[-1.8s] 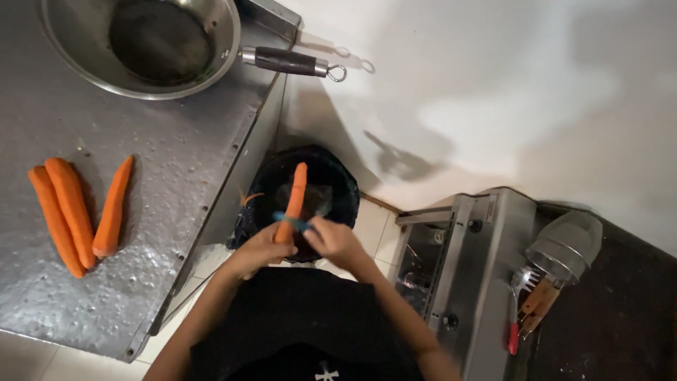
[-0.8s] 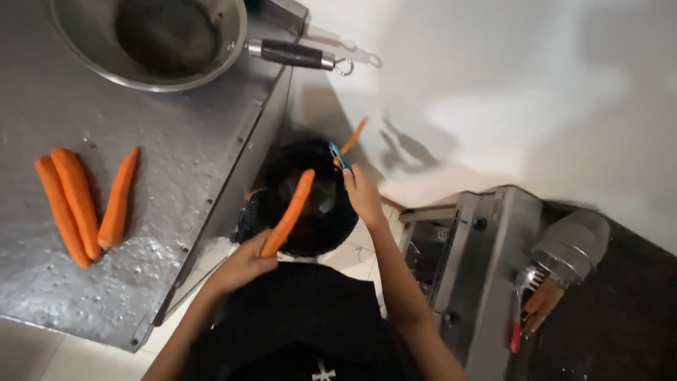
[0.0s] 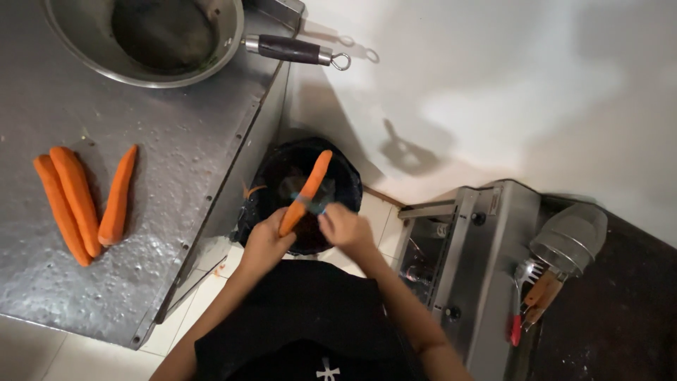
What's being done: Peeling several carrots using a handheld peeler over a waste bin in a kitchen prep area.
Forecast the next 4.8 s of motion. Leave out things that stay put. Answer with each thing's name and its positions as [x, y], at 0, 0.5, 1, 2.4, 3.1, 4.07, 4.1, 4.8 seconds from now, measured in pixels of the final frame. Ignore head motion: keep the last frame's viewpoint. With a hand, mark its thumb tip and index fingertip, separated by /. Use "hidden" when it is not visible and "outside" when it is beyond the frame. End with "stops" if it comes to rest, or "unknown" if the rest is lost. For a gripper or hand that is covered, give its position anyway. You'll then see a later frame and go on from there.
blue vegetable peeler: [312, 205] [357, 160] [336, 188] [337, 182] [309, 200] [346, 185] [345, 185] [306, 207]
long thick carrot: [306, 195] [296, 203] [308, 193] [287, 181] [302, 192] [303, 218] [303, 218] [292, 214]
left hand: [296, 235]/[294, 209] [282, 247]/[278, 217] [308, 239]/[298, 209] [298, 225]/[291, 200] [295, 242]/[298, 209] [311, 219]/[316, 205] [311, 217]/[317, 204] [295, 220]/[293, 202]
right hand: [317, 217]/[325, 215] [356, 171]/[360, 174] [311, 192]/[325, 190] [335, 195]/[342, 177] [316, 214]/[323, 209] [318, 199]/[333, 195] [318, 197]/[332, 196] [315, 214]/[322, 215]

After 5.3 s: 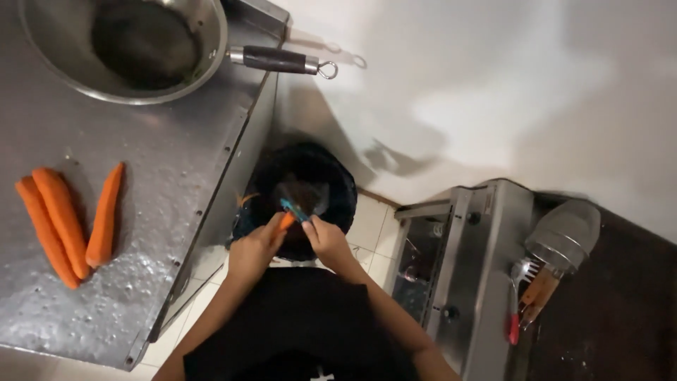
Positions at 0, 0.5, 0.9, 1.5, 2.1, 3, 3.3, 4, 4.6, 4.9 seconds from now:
blue vegetable peeler: [297, 212] [321, 206] [303, 211] [302, 212] [304, 211] [309, 205] [318, 215] [297, 222] [298, 233] [306, 233]
long thick carrot: [284, 223] [269, 239] [271, 253] [272, 254] [266, 254] [256, 249] [212, 261] outside [11, 238] [11, 238]
left hand: [284, 234]/[282, 215] [284, 233]/[279, 215] [290, 229]/[295, 216] [288, 226]/[296, 230] [276, 222]/[285, 241] [262, 216]/[273, 234] [225, 240]/[227, 226] outside outside outside
right hand: [304, 222]/[311, 228] [321, 213]/[317, 219] [306, 220]/[309, 211] [307, 221]/[311, 213] [310, 222]/[312, 212] [313, 217]/[315, 226] [326, 227]/[327, 213] [294, 228]/[294, 223] [278, 226]/[281, 219] [296, 224]/[298, 217]

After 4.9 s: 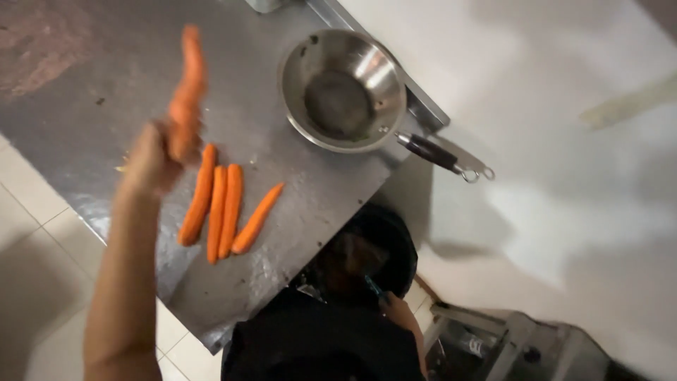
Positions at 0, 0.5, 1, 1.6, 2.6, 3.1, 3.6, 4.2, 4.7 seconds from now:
blue vegetable peeler: [376, 288] [425, 289] [397, 288] [409, 256] [437, 251] [438, 265] [439, 265] [380, 292] [418, 258]
crooked tapered carrot: [187, 93] [397, 269] [408, 277] [376, 269] [381, 274] [396, 270] [398, 271] [391, 273] [397, 285]
left hand: [169, 128]/[192, 132] [384, 291]/[385, 273] [398, 297]/[390, 280] [374, 289]/[367, 262] [369, 305]/[373, 267] [379, 300]/[385, 264] [384, 303]/[386, 281] [377, 298]/[369, 295] [382, 318]/[385, 284]
right hand: [371, 276]/[373, 270] [417, 300]/[426, 288] [400, 301]/[402, 296] [406, 267]/[413, 259] [432, 260]/[428, 268] [416, 263]/[425, 263] [429, 270]/[421, 271] [384, 309]/[388, 301] [417, 273]/[422, 275]

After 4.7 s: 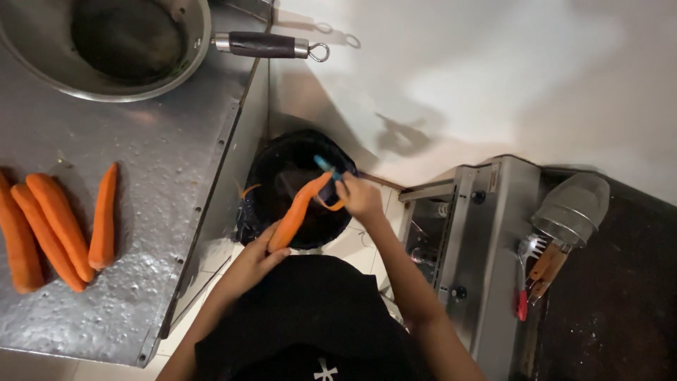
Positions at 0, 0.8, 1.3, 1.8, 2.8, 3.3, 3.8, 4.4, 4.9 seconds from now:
blue vegetable peeler: [330, 170] [304, 211] [348, 156] [308, 171] [336, 170] [308, 180] [297, 203] [333, 162] [334, 176]
left hand: [295, 249]/[289, 215] [293, 242]/[299, 224] [285, 248]/[285, 218] [297, 239]/[287, 219] [281, 244]/[274, 209] [301, 235]/[296, 214] [288, 246]/[290, 215] [287, 255]/[281, 217] [303, 256]/[306, 233]
right hand: [334, 185]/[342, 184] [309, 221]/[317, 210] [346, 166]/[353, 176] [307, 189]/[312, 183] [329, 168]/[325, 165] [313, 198]/[317, 188] [307, 216]/[316, 214] [322, 169]/[326, 166] [312, 202]/[324, 186]

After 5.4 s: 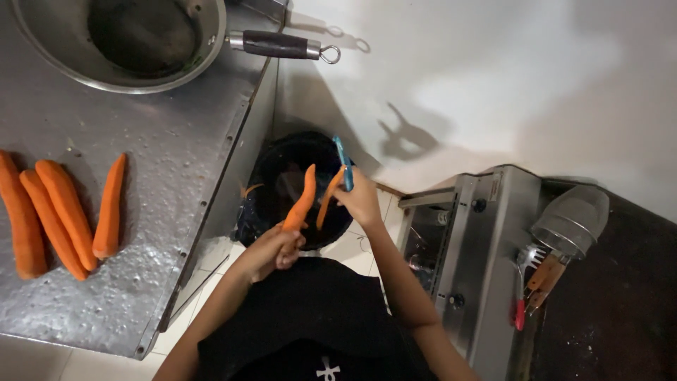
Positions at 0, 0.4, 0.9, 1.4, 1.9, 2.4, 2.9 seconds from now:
blue vegetable peeler: [345, 164] [289, 229] [315, 190] [292, 218] [297, 201] [318, 169] [306, 189]
crooked tapered carrot: [300, 204] [292, 198] [296, 218] [294, 195] [294, 191] [272, 200] [255, 199]
left hand: [302, 232]/[303, 225] [303, 244]/[288, 237] [284, 270]/[299, 238] [297, 235]/[287, 213] [287, 241]/[285, 212] [280, 236]/[279, 228] [265, 230]/[267, 234]
right hand: [329, 188]/[338, 181] [298, 243]/[306, 234] [320, 203]/[327, 197] [302, 228]/[311, 225] [305, 213]/[313, 207] [321, 182]/[330, 184] [315, 207]/[313, 201]

